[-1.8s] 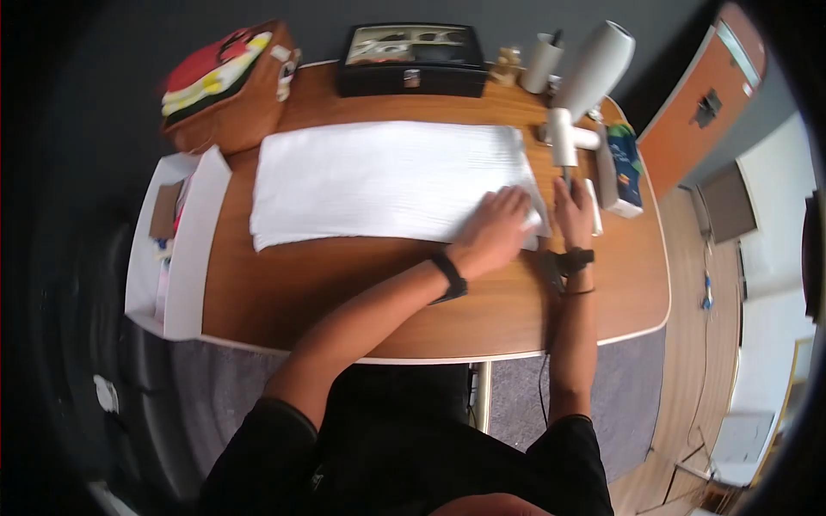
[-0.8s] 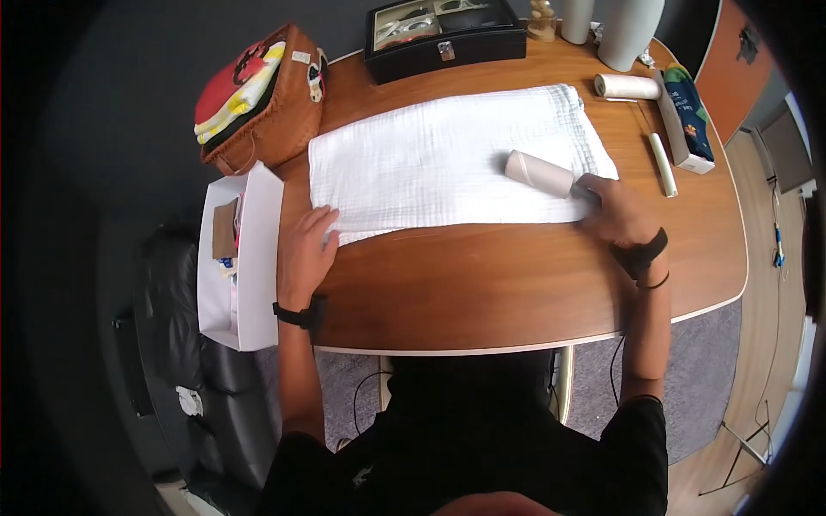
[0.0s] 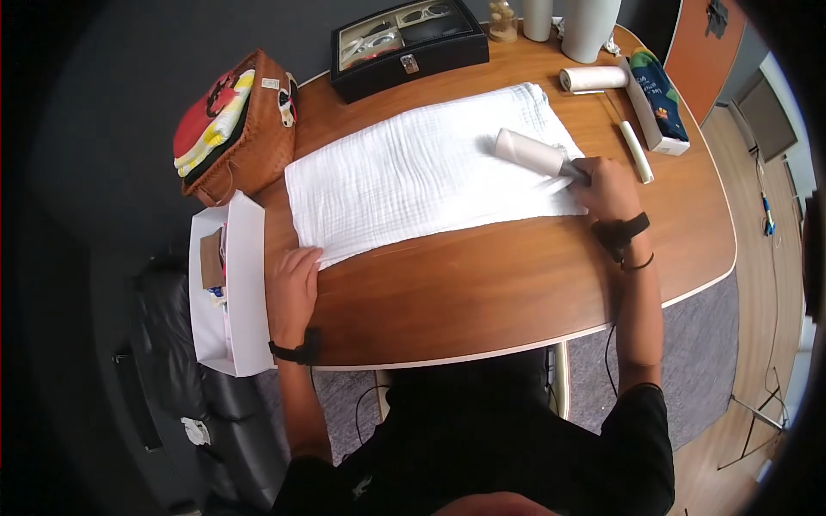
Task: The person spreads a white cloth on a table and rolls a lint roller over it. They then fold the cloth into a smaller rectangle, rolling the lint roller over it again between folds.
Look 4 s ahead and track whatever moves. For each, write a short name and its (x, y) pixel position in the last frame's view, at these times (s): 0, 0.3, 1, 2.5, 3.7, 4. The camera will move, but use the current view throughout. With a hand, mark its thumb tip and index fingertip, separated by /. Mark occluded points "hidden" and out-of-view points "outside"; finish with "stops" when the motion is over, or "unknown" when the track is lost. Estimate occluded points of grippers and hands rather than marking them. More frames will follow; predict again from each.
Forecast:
white muslin cloth: (429, 170) (436, 170) (443, 164) (464, 164) (452, 161) (464, 160)
lint roller with gray handle: (542, 157) (585, 130) (574, 146) (518, 166) (548, 149) (592, 121)
right hand: (579, 187)/(575, 173) (584, 158)/(582, 139) (597, 178)/(589, 168) (549, 187)/(549, 175) (567, 183)/(580, 179) (582, 162)/(581, 175)

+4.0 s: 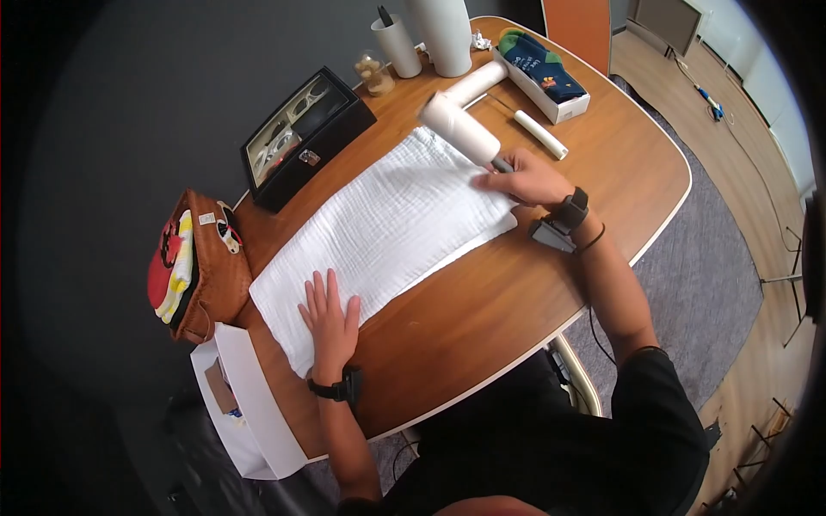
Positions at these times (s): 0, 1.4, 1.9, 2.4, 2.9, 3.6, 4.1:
white muslin cloth: (377, 232) (370, 225) (370, 234) (368, 250) stops
lint roller with gray handle: (471, 138) (480, 109) (473, 118) (447, 142) (358, 233) (304, 279) (426, 129)
right hand: (477, 182)/(485, 192) (488, 144)/(497, 154) (481, 150)/(490, 156) (468, 164)/(476, 166) (388, 253)/(393, 246) (332, 290)/(330, 273) (444, 150)/(455, 134)

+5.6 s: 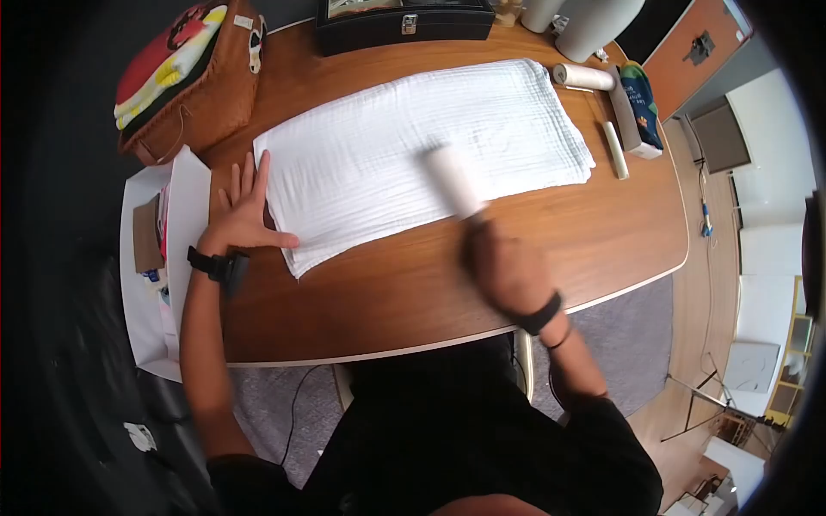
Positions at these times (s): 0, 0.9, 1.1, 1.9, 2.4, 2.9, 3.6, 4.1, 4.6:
lint roller with gray handle: (462, 193) (412, 175) (566, 150) (395, 147) (523, 107) (368, 127) (386, 148) (574, 154) (338, 254)
right hand: (483, 245)/(491, 220) (436, 214)/(448, 207) (571, 190)/(579, 188) (423, 179)/(430, 188) (526, 137)/(535, 151) (398, 157)/(402, 162) (412, 182)/(414, 184) (577, 182)/(575, 190) (362, 292)/(379, 283)

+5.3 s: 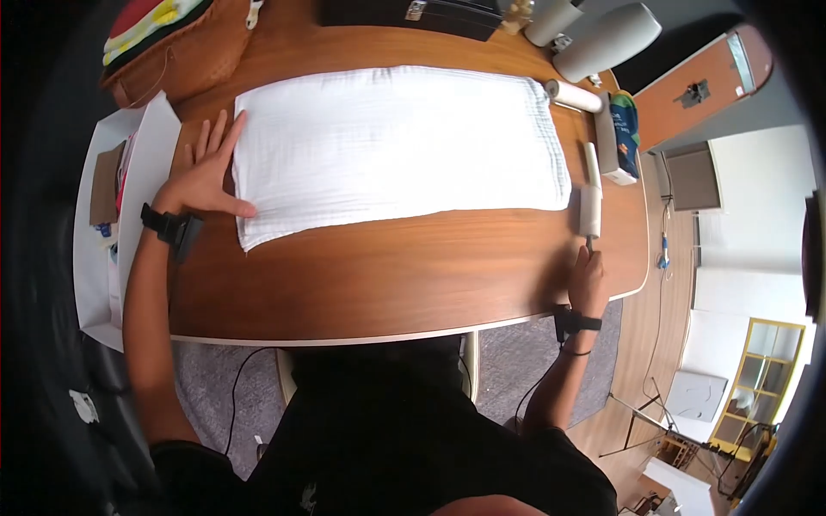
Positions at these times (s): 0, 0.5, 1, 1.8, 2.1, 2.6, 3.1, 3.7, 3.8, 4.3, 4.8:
white muslin cloth: (407, 139) (407, 139) (405, 144) (389, 165) (389, 270) (383, 209) (391, 196) (383, 180) (382, 182) (386, 178) (395, 179)
lint roller with gray handle: (590, 219) (607, 220) stops
left hand: (248, 220)/(243, 115) (286, 229)/(286, 178) (245, 208)/(254, 192) (220, 222)/(223, 210) (119, 260)/(130, 232) (243, 199)/(245, 148) (282, 225)/(264, 159) (301, 213)/(283, 143) (307, 212)/(288, 144) stops
right hand: (583, 246)/(585, 259) (533, 220)/(541, 188) (571, 177)/(560, 159) (572, 203)/(570, 181) (652, 233)/(635, 199) (490, 283)/(489, 218) (495, 278)/(487, 266) (502, 205)/(530, 166) (520, 210)/(530, 170) (524, 244)/(547, 211) (523, 249)/(534, 258)

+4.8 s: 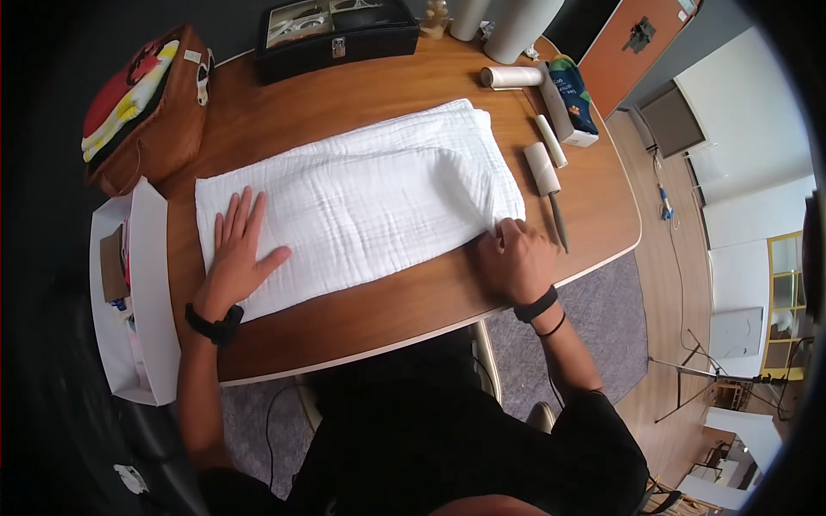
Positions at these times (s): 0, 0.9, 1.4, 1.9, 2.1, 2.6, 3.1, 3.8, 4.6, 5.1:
lint roller with gray handle: (545, 178) (545, 178) (545, 178) (545, 178) (545, 178) (545, 178) (545, 178) (538, 173) (421, 231) (416, 239)
right hand: (488, 235)/(502, 240) (503, 161)/(510, 177) (497, 126)/(501, 117) (398, 262)/(376, 227) (457, 200)/(454, 165) (422, 219)/(428, 211) (435, 212)/(440, 210) (540, 207)/(556, 176) (470, 272)/(458, 219) (459, 272)/(445, 220)

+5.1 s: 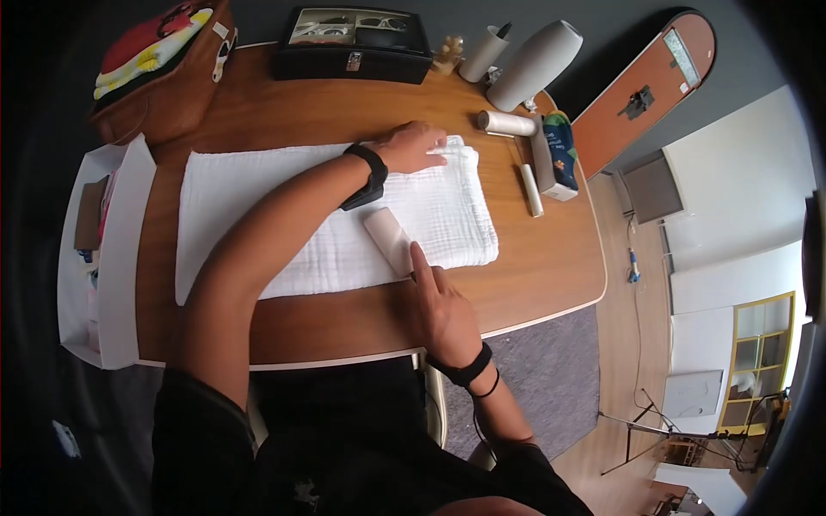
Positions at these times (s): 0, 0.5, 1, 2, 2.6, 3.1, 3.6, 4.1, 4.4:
lint roller with gray handle: (395, 252) (329, 262) (479, 244) (275, 274) (412, 188) (289, 227) (459, 221) (281, 280) (401, 251)
left hand: (441, 163)/(437, 152) (297, 205)/(316, 168) (297, 203)/(313, 164) (225, 267)/(213, 227) (276, 308)/(241, 252) (273, 311)/(240, 256) (273, 306)/(240, 255) (282, 322)/(239, 253) (260, 327)/(215, 255)
right hand: (425, 297)/(421, 244) (352, 311)/(337, 253) (484, 281)/(505, 233) (321, 325)/(311, 256) (406, 254)/(402, 235) (308, 307)/(298, 282) (448, 272)/(449, 271) (323, 351)/(309, 334) (406, 317)/(399, 306)

